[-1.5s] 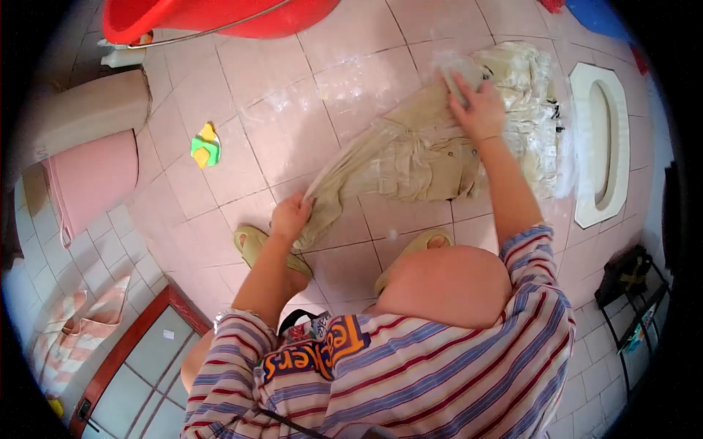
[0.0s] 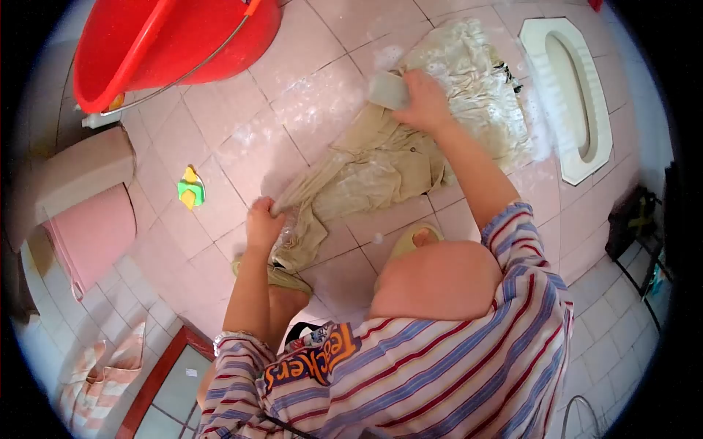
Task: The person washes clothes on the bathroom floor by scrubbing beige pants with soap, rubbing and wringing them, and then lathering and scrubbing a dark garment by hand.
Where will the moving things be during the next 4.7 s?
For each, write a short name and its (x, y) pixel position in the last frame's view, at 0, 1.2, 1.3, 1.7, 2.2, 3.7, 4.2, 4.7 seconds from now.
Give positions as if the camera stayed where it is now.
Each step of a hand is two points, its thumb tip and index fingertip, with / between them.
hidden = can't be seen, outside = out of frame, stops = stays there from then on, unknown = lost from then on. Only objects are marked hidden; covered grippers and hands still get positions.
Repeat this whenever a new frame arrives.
beige cargo pants: (401, 151) (413, 171) (420, 146) (412, 151) (397, 161) (391, 157) (396, 146) (400, 139)
white scrub brush with red bristles: (390, 91) (388, 116) (330, 190) (431, 74) (450, 63) (400, 109) (412, 139) (395, 155)
left hand: (282, 221)/(279, 213) (317, 243)/(324, 229) (318, 247)/(327, 233) (318, 235)/(320, 223) (278, 237)/(274, 220) (329, 232)/(322, 212) (321, 219)/(320, 217) (317, 215)/(314, 213)
right hand: (399, 104)/(408, 69) (383, 136)/(379, 111) (338, 211)/(322, 191) (420, 88)/(428, 67) (443, 88)/(444, 56) (397, 140)/(393, 120) (407, 148)/(397, 128) (403, 157)/(402, 136)

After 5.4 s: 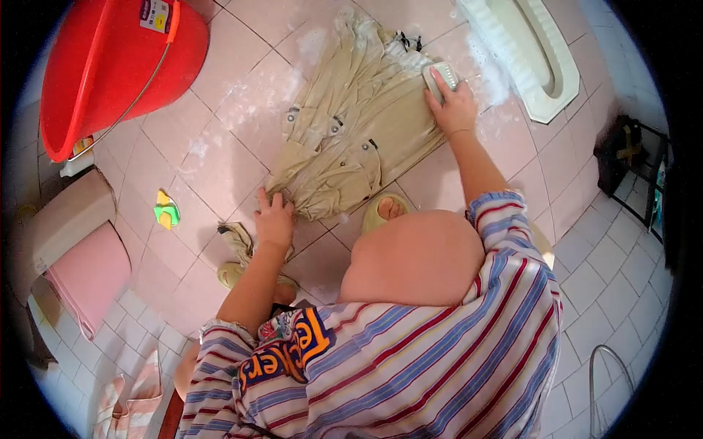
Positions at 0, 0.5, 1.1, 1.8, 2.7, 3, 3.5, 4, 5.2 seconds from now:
white scrub brush with red bristles: (440, 81) (451, 92) (435, 91) (336, 186) (415, 107) (430, 96) (424, 102) (395, 129) (445, 90)
right hand: (426, 93)/(433, 72) (439, 104)/(448, 80) (418, 100)/(426, 78) (348, 193)/(334, 170) (400, 121)/(409, 95) (416, 113)/(416, 90) (414, 116)/(417, 94) (393, 136)/(388, 117) (432, 101)/(438, 80)

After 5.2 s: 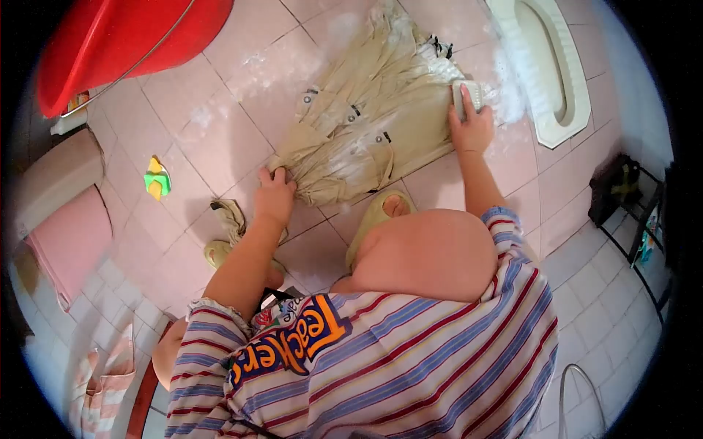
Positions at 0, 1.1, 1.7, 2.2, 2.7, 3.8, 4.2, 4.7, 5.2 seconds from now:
beige cargo pants: (371, 115) (371, 116) (382, 103) (379, 97) (375, 94) (371, 110) (365, 109) (363, 114) (360, 114)
white scrub brush with red bristles: (467, 100) (386, 73) (314, 115) (306, 115) (305, 118) (368, 11) outside (378, 8) (383, 5)
left hand: (287, 194)/(290, 190) (291, 192)/(292, 189) (292, 194)/(291, 188) (295, 192)/(295, 177) (293, 184)/(288, 171) (301, 191)/(292, 177) (280, 174)/(270, 162) (270, 165)/(266, 172) (254, 163)/(251, 174)
right hand: (452, 107)/(462, 89) (375, 93)/(376, 71) (324, 118)/(314, 95) (320, 114)/(305, 91) (318, 121)/(305, 98) (371, 15)/(387, 0) outside (369, 25)/(368, 5) (372, 23)/(368, 1)

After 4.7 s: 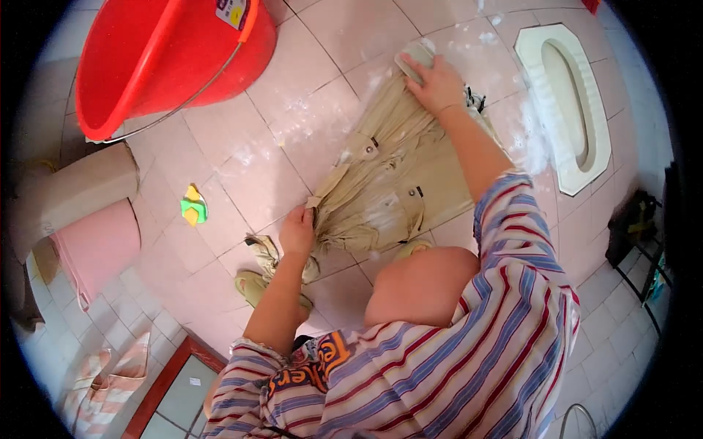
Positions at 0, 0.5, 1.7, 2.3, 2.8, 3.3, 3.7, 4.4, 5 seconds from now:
beige cargo pants: (398, 167) (395, 166) (396, 166) (410, 151) (404, 154) (397, 163) (399, 162) (405, 157) (405, 163)
white scrub brush with red bristles: (415, 63) (420, 59) (416, 86) (375, 156) (396, 146) (412, 138) (455, 116) (359, 196) (356, 216)
left hand: (308, 209)/(303, 215) (293, 207)/(289, 215) (331, 237)/(322, 232) (328, 237)/(323, 229) (325, 235)/(322, 226) (327, 237)/(324, 227) (327, 238)/(325, 228) (326, 237)/(324, 228) (333, 245)/(323, 231)
right hand: (406, 80)/(405, 58) (409, 77)/(406, 53) (406, 107)/(406, 84) (372, 177)/(369, 149) (385, 170)/(383, 142) (405, 151)/(408, 127) (435, 137)/(437, 115) (371, 203)/(368, 175) (371, 222)/(366, 197)

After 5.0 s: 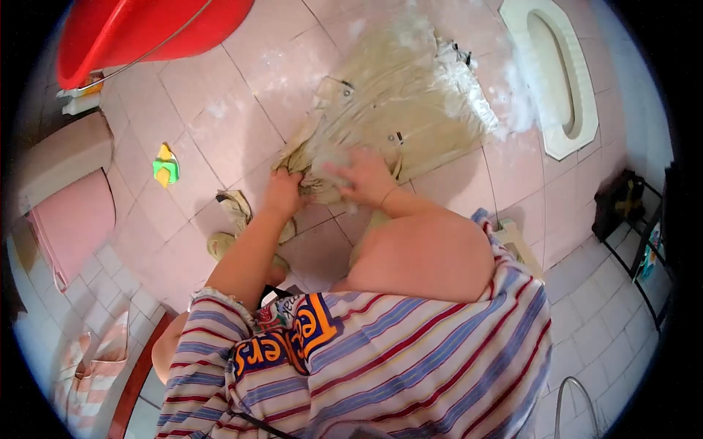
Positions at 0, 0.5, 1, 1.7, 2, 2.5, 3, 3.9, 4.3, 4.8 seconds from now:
white scrub brush with red bristles: (332, 162) (344, 157) (363, 137) (402, 87) (374, 82) (388, 56) (384, 37) (438, 7) (430, 33) (419, 62)
right hand: (348, 169)/(342, 143) (363, 162)/(359, 142) (377, 148)/(379, 121) (398, 103)/(390, 82) (371, 101)/(370, 77) (381, 72)/(384, 47) (372, 56)/(374, 31) (416, 17)/(426, 3) (416, 55)/(418, 39) (409, 80)/(408, 61)

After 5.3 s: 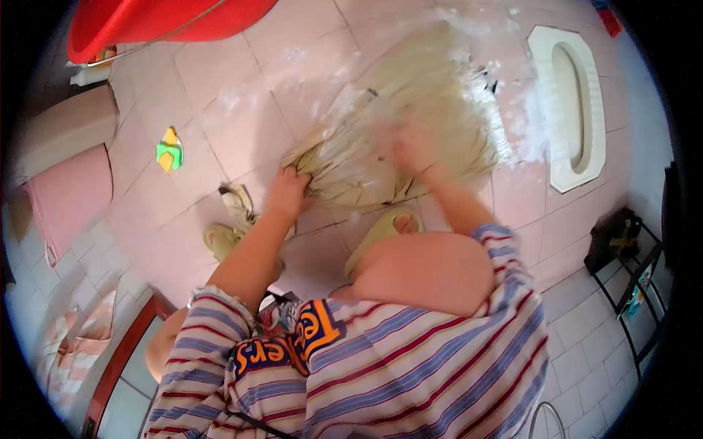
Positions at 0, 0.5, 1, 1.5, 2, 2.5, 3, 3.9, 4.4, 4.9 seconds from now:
white scrub brush with red bristles: (388, 125) (369, 149) (376, 161) (369, 170) (361, 178) (380, 173) (387, 164) (402, 168) (403, 167) (382, 175)
right hand: (389, 146)/(388, 126) (375, 162)/(382, 149) (382, 174)/(382, 153) (374, 190)/(374, 170) (370, 191)/(369, 171) (388, 187)/(385, 163) (402, 177)/(407, 152) (415, 169)/(425, 146) (418, 169)/(422, 147) (379, 201)/(381, 168)

